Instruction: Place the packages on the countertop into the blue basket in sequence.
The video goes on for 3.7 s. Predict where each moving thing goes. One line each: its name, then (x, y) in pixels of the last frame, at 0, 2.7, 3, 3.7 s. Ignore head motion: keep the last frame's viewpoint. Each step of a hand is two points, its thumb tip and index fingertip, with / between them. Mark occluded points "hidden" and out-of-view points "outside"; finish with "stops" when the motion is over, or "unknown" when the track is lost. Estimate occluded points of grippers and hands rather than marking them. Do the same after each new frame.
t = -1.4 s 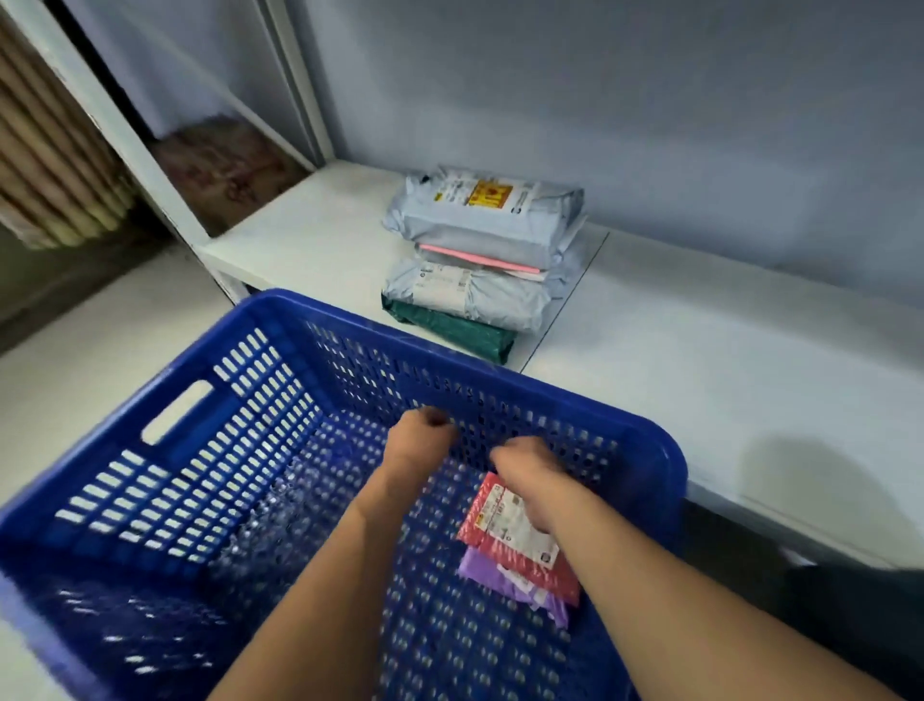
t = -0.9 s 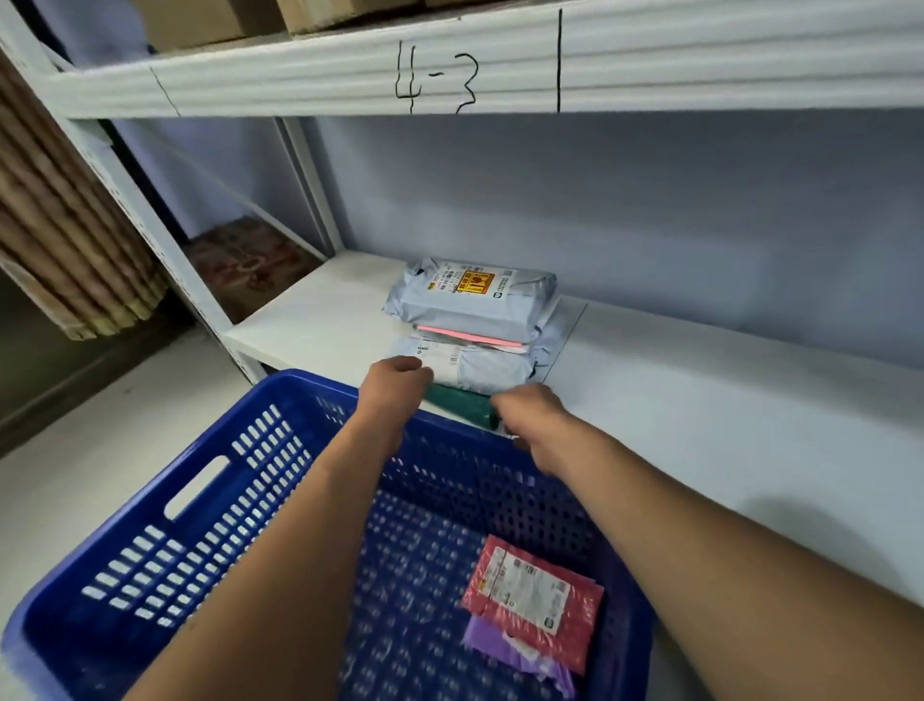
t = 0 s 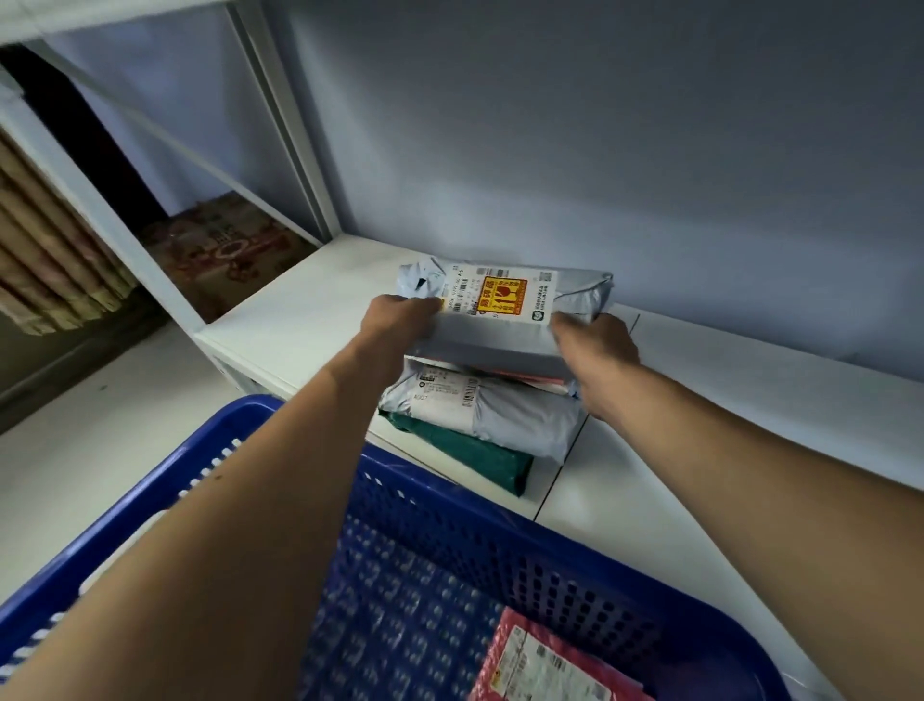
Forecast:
small gray package with yellow sticker: (501, 306) outside outside outside
left hand: (443, 302)/(429, 315) outside (463, 639)/(456, 654) (428, 371)/(420, 371)

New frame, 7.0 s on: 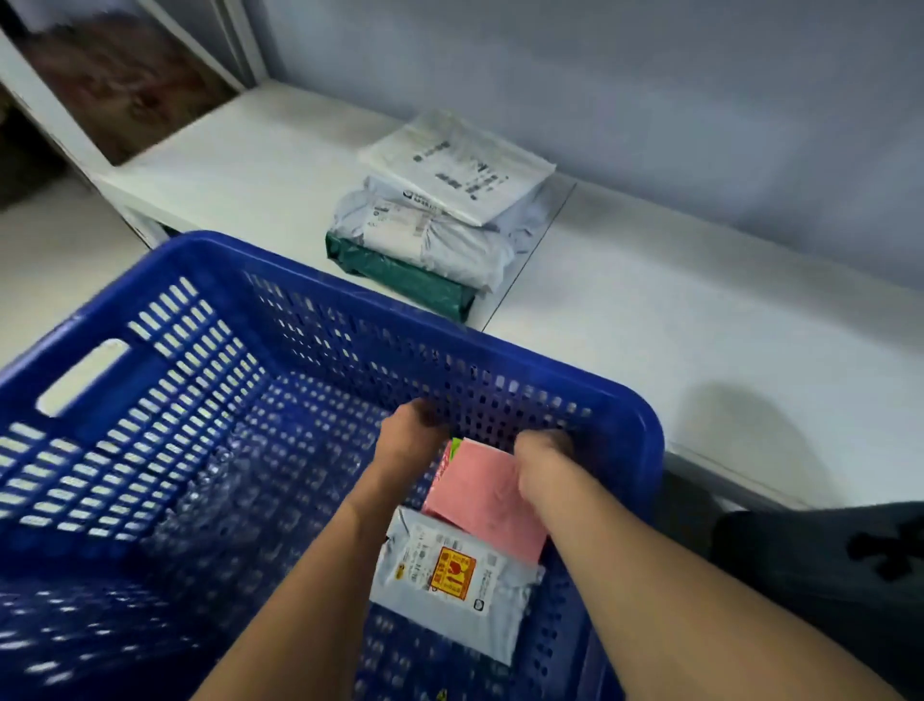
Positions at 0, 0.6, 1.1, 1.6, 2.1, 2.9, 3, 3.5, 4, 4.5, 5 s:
white bubble mailer: (458, 168) (458, 168) (458, 168) (467, 167) (474, 171) (407, 375) (415, 402) (463, 493) (490, 500) stops
left hand: (446, 426)/(442, 420) (407, 262)/(408, 259) (398, 163)/(398, 167) (386, 137)/(379, 140) (389, 139)/(382, 141) (305, 364)/(314, 354) (318, 394)/(323, 386) (390, 478)/(395, 468) (422, 483)/(429, 475) (428, 464)/(429, 461) (438, 469)/(445, 478)
right hand: (520, 438)/(526, 438) (524, 304)/(521, 309) (510, 201)/(507, 210) (498, 188)/(537, 188) (531, 197)/(529, 193) (487, 418)/(485, 399) (482, 453)/(484, 435) (523, 541)/(502, 535) (527, 524)/(519, 525) (518, 507)/(527, 497) (514, 508)/(525, 510)

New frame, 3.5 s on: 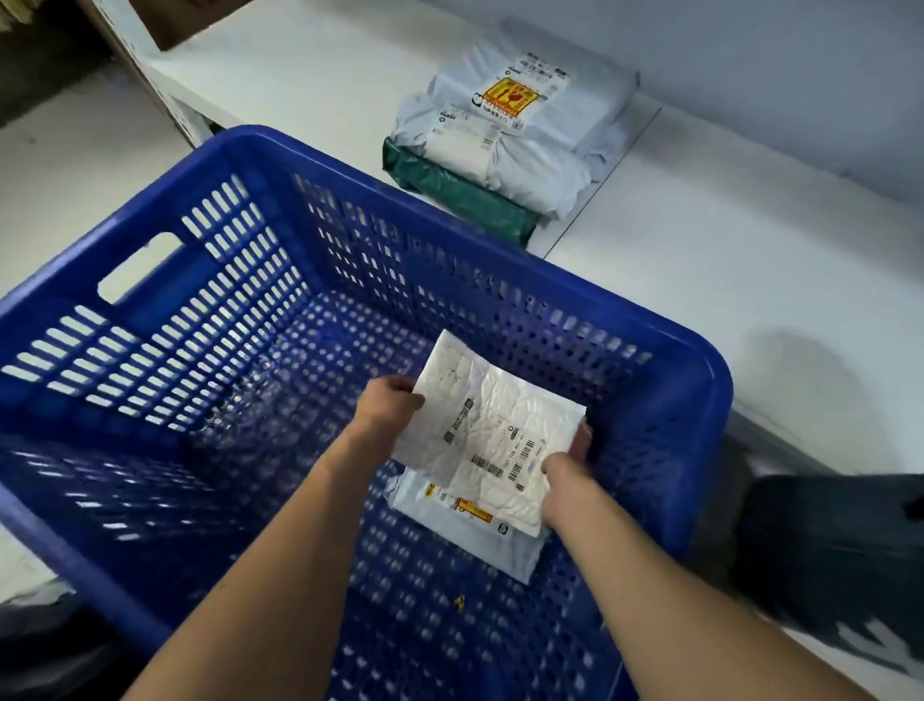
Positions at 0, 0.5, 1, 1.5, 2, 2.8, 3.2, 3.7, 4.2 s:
white bubble mailer: (489, 429) (513, 440) (516, 445) stops
narrow gray package with white label: (491, 155) (491, 155) (491, 155) (491, 155) (491, 155) (489, 161) (486, 166) (377, 196) (364, 362)
left hand: (420, 405)/(426, 397) (449, 415)/(457, 408) (457, 398)/(458, 396) (466, 404)/(471, 414) (441, 293)/(449, 312) (439, 126)/(406, 106) (430, 115)/(418, 131) (276, 162)/(275, 181) (276, 396)/(285, 394)
right hand: (545, 479)/(523, 472) (547, 467)/(539, 467) (541, 450)/(550, 442) (536, 450)/(546, 454) (510, 347)/(511, 363) (556, 167)/(580, 170) (554, 161)/(572, 174) (466, 168)/(486, 156) (401, 327)/(417, 303)

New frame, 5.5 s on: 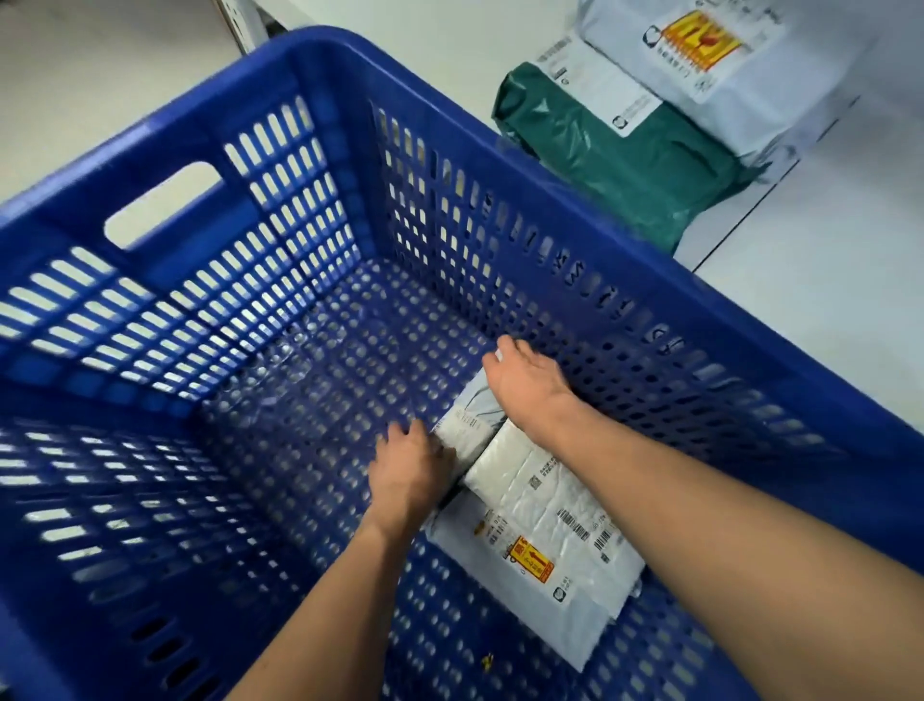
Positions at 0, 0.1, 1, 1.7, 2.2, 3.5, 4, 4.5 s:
flat boxy gray package with yellow sticker: (722, 51) (722, 51) (722, 51) (725, 38) (695, 28) (562, 455) (574, 471) (575, 466)
left hand: (450, 446)/(423, 432) (463, 435)/(440, 419) (625, 115)/(613, 122) outside outside/(594, 21) (509, 456)/(521, 441) (550, 480)/(552, 452) (556, 452)/(527, 398)
right hand: (525, 403)/(497, 357) (509, 381)/(503, 353) (705, 185)/(701, 179) (790, 110)/(788, 108) (912, 93)/(917, 71) (621, 502)/(622, 506) (636, 526)/(677, 520) (647, 510)/(686, 508)

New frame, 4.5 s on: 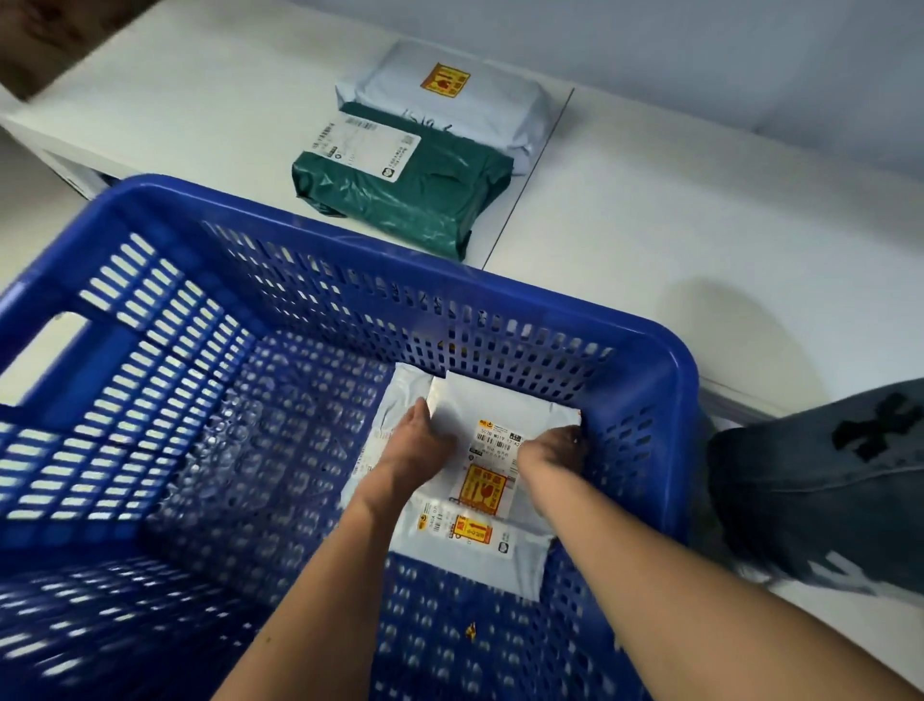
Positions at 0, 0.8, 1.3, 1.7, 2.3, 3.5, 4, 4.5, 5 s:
dark green package: (401, 176) (401, 176) (416, 168) (411, 182) (365, 159) (486, 432) (502, 430) (489, 421) (475, 420)
left hand: (451, 433)/(421, 400) (394, 275)/(385, 275) (353, 149)/(320, 127) (345, 142)/(327, 159) (253, 119)/(217, 132) (423, 436)/(416, 405) (444, 431)/(435, 401) (424, 405)/(400, 388) (416, 257)/(402, 253)
right hand: (545, 450)/(578, 436) (480, 271)/(501, 282) (458, 178)/(466, 195) (461, 187)/(465, 191) (455, 150)/(452, 139) (522, 456)/(547, 445) (539, 447)/(583, 414) (543, 423)/(562, 415) (511, 306)/(516, 312)

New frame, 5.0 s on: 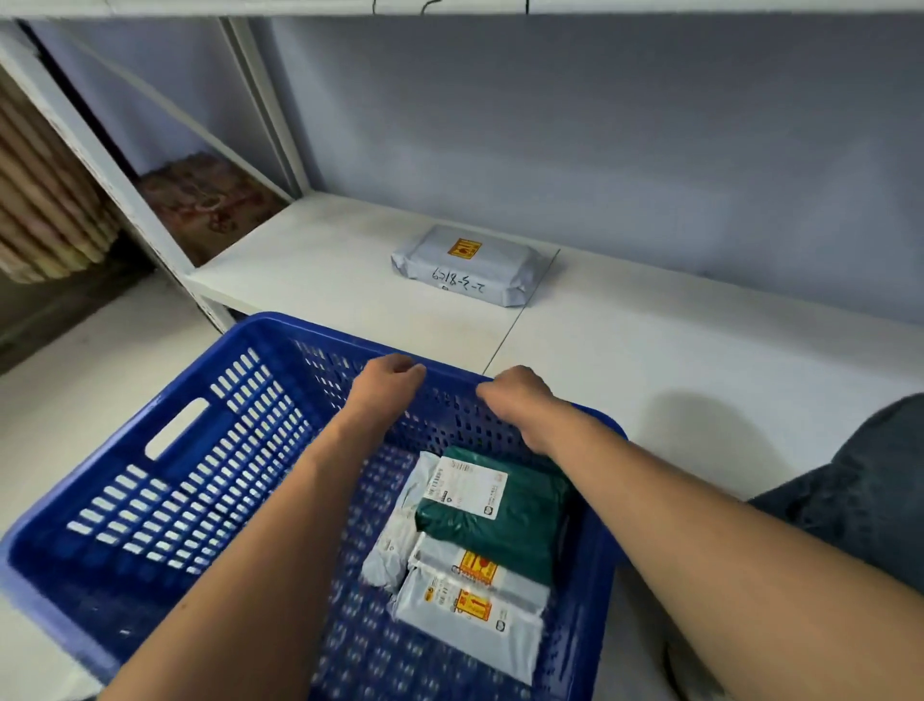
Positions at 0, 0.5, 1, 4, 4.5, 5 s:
gray package with handwritten numbers: (465, 264) (465, 264) (468, 261) outside outside outside
left hand: (424, 364)/(418, 362) (415, 299)/(407, 301) (428, 248)/(407, 242) (375, 663)/(357, 677) (391, 686)/(368, 694) (390, 689)/(365, 692)
right hand: (486, 397)/(489, 400) (496, 326)/(507, 326) (501, 265)/(530, 257) outside (473, 695)/outside (484, 671)/outside

